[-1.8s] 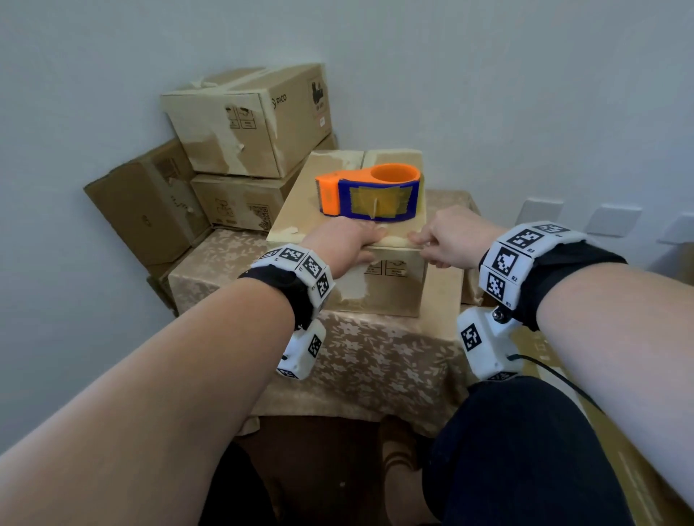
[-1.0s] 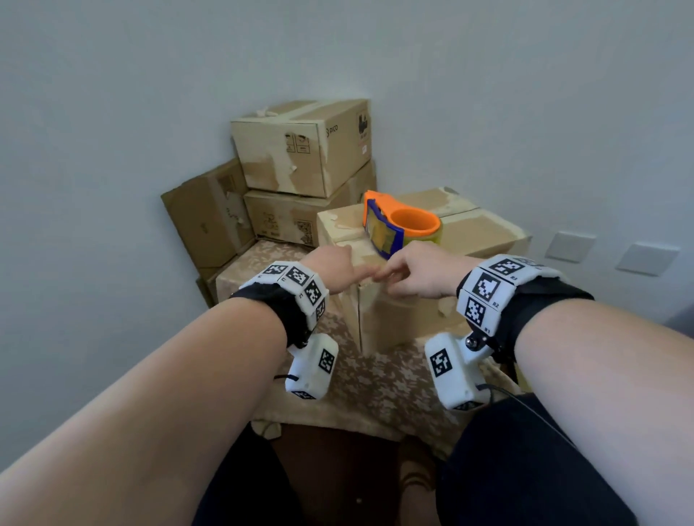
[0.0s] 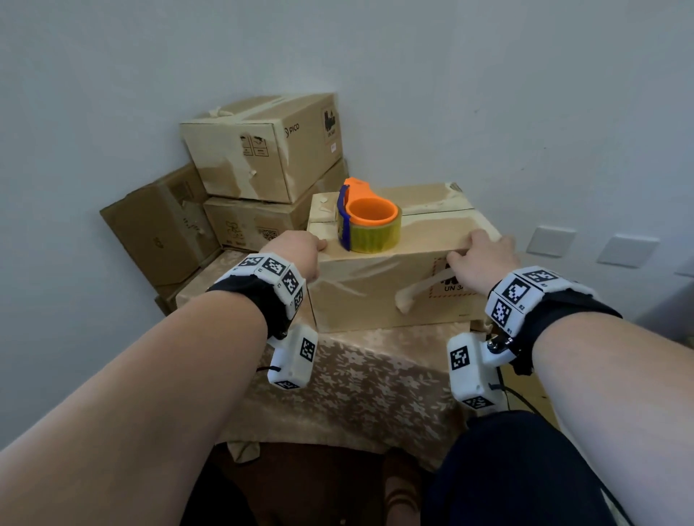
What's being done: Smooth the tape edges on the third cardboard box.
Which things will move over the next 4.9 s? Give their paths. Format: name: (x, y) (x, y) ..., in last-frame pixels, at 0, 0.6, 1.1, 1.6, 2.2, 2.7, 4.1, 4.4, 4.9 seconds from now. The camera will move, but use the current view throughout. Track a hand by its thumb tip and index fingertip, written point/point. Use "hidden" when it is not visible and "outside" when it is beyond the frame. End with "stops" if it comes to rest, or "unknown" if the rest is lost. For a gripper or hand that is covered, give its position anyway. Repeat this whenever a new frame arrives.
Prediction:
cardboard box with white labels: (399, 258) (392, 270) (383, 269) (393, 279) (386, 280) stops
orange and blue tape dispenser: (368, 218) (368, 218) (368, 218) (368, 218) (368, 218) (375, 181) (461, 158) (487, 243) (485, 277)
left hand: (309, 267)/(323, 236) (367, 260)/(346, 266) (414, 300)/(372, 259) (341, 304)/(342, 249) (347, 278)/(330, 258) (358, 213)/(351, 201) (372, 184)/(386, 205) (335, 130)/(366, 178) (340, 189)/(342, 190)
right hand: (456, 253)/(469, 250) (404, 276)/(405, 300) (452, 247)/(444, 250) (443, 262)/(451, 256) (416, 274)/(443, 277) (425, 263)/(445, 269) (465, 113)/(412, 171) (439, 159)/(428, 212) (438, 183)/(413, 223)

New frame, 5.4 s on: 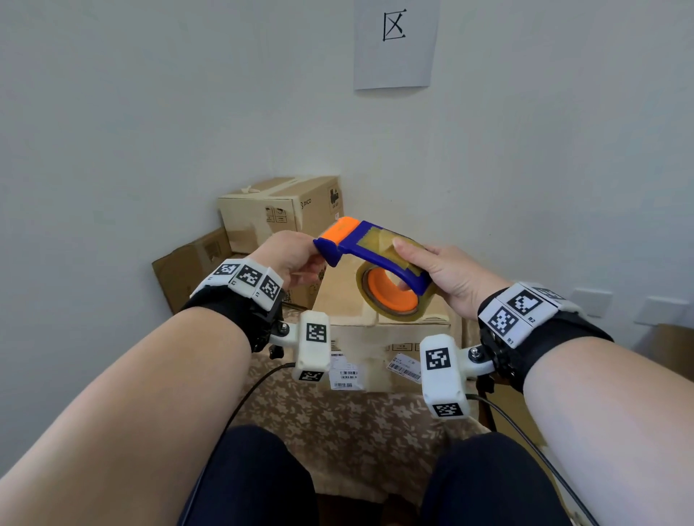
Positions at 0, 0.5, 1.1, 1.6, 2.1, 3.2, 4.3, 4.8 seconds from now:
orange and blue tape dispenser: (380, 269) (389, 277) (389, 304) (378, 309) (377, 308) (359, 316) stops
left hand: (321, 255)/(328, 253) (283, 262)/(287, 270) (307, 305)/(301, 323) (302, 311)/(297, 333) (303, 314)/(295, 337) (291, 322)/(300, 334) (283, 317)/(317, 330) (285, 321)/(311, 343)
right hand: (387, 243)/(386, 263) (384, 238)/(393, 257) (377, 271)/(394, 284) (361, 277)/(382, 289) (361, 278)/(383, 289) (338, 335)/(353, 292) (357, 341)/(360, 294) (352, 345)/(359, 295)

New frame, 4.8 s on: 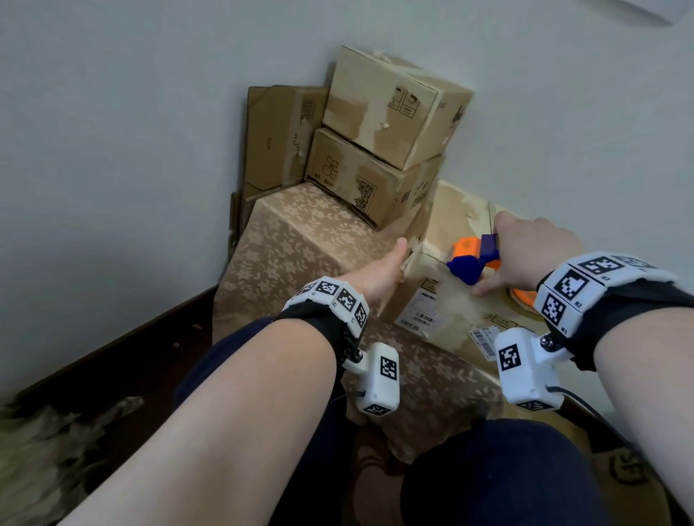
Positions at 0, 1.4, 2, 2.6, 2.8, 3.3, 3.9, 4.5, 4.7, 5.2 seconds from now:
cardboard box with white labels: (466, 280) (466, 280) (468, 256) (470, 257) (473, 258) (474, 255) (466, 254) (466, 252) (467, 253) (473, 255)
orange and blue tape dispenser: (493, 267) (499, 245) (505, 230) (538, 253) (537, 254) (540, 256) (525, 246) (580, 274) (585, 287) (579, 292)
left hand: (407, 234)/(402, 267) (407, 225)/(422, 224) (413, 215)/(424, 200) (404, 219)/(422, 203) (419, 235)/(429, 205) (452, 269)/(458, 219) (437, 257)/(448, 221) (434, 258)/(454, 216) (435, 258)/(453, 216) (462, 285)/(481, 230)
right hand: (468, 294)/(501, 245) (521, 202)/(515, 242) (522, 197)/(512, 217) (545, 221)/(549, 241) (544, 221)/(545, 243) (554, 223)/(546, 245) (536, 210)/(526, 233) (590, 248)/(595, 266) (604, 256)/(573, 283) (607, 265)/(561, 286)

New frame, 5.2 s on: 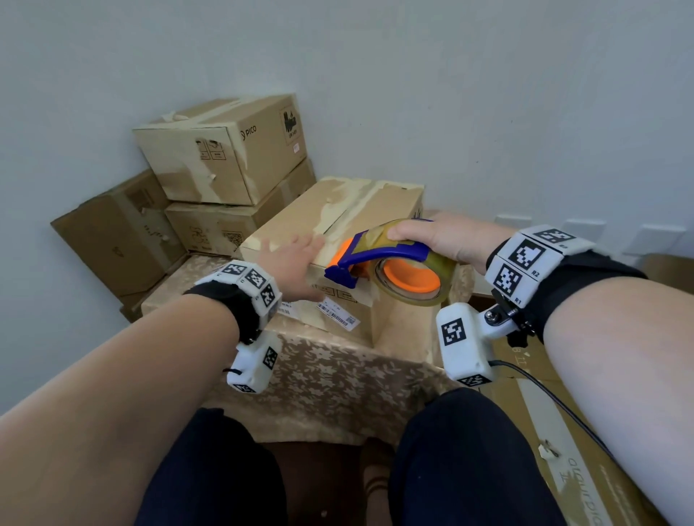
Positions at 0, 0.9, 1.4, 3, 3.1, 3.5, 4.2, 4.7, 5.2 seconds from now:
cardboard box with white labels: (336, 255) (349, 252) (354, 252) (388, 251) (390, 250) (380, 246) (381, 243) (373, 240) (366, 241)
orange and blue tape dispenser: (393, 261) (418, 271) (434, 286) (418, 318) (417, 316) (433, 336) (392, 324) (384, 315) (380, 302)
left hand: (326, 296)/(322, 232) (337, 299)/(342, 236) (338, 300)/(341, 234) (348, 258)/(346, 265) (355, 258)/(346, 264) (330, 260)/(322, 256) (345, 271)/(332, 255) stops
right hand: (379, 235)/(393, 255) (412, 238)/(422, 258) (424, 252)/(442, 272) (437, 285)/(422, 305) (438, 285)/(422, 304) (445, 299)/(446, 326) (394, 292)/(413, 312) (387, 278)/(402, 286) (384, 267)/(393, 269)

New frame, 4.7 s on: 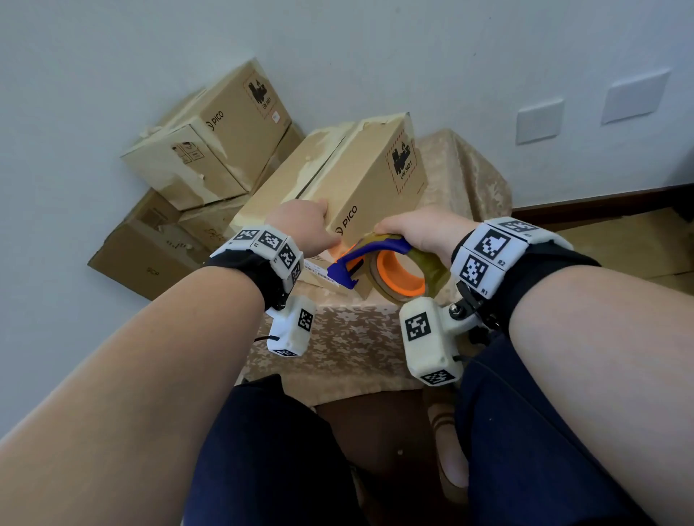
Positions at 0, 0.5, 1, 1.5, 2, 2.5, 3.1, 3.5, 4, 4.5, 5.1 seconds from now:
cardboard box with white labels: (340, 195) (336, 199) (335, 205) (334, 215) (336, 230) (343, 222) (343, 226) (340, 226) (340, 227) (334, 227) (328, 232)
orange and blue tape dispenser: (386, 267) (381, 254) (391, 278) (417, 228) (345, 161) (320, 182) (329, 171) stops
left hand: (337, 234)/(322, 219) (339, 233)/(322, 220) (341, 231)/(326, 206) (326, 251)/(320, 208) (308, 276)/(315, 213) (297, 260)/(312, 222) (328, 255)/(332, 223) (328, 255)/(328, 229) (316, 256)/(326, 243) (335, 242)/(341, 230) (362, 226)/(362, 228)
right hand: (373, 229)/(390, 233) (369, 219)/(383, 217) (383, 245)/(393, 244) (411, 183)/(423, 196) (355, 163)/(349, 179) (343, 181)/(325, 164) (352, 256)/(322, 229) (338, 276)/(328, 233) (339, 274)/(333, 221) (342, 254)/(342, 228) (357, 232)/(365, 220)

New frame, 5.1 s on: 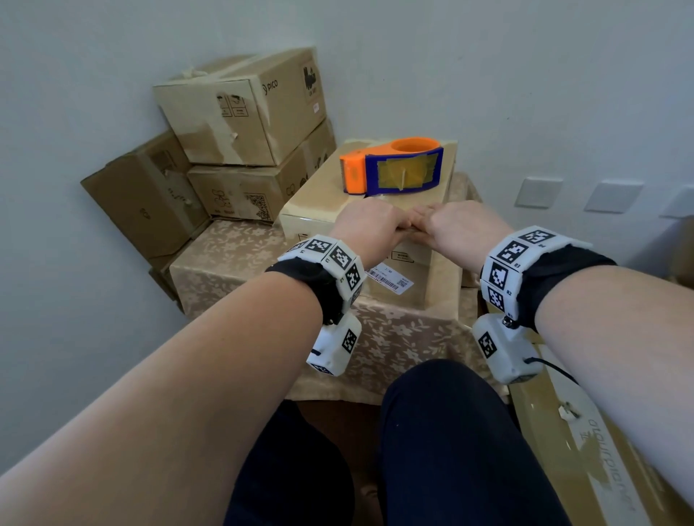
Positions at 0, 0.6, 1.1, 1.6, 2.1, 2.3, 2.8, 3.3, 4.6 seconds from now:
left hand: (413, 224)/(406, 227) (377, 225)/(374, 229) (280, 198)/(298, 187) (285, 243)/(308, 190) (298, 249)/(310, 189) (301, 246)/(311, 191) (294, 237)/(308, 194) (299, 227)/(305, 200) (324, 255)/(331, 221)
right hand: (404, 229)/(407, 222) (412, 233)/(423, 223) (341, 242)/(358, 211) (336, 248)/(347, 224) (330, 250)/(345, 227) (329, 249)/(345, 226) (329, 250)/(344, 228) (327, 251)/(344, 228) (386, 231)/(368, 222)

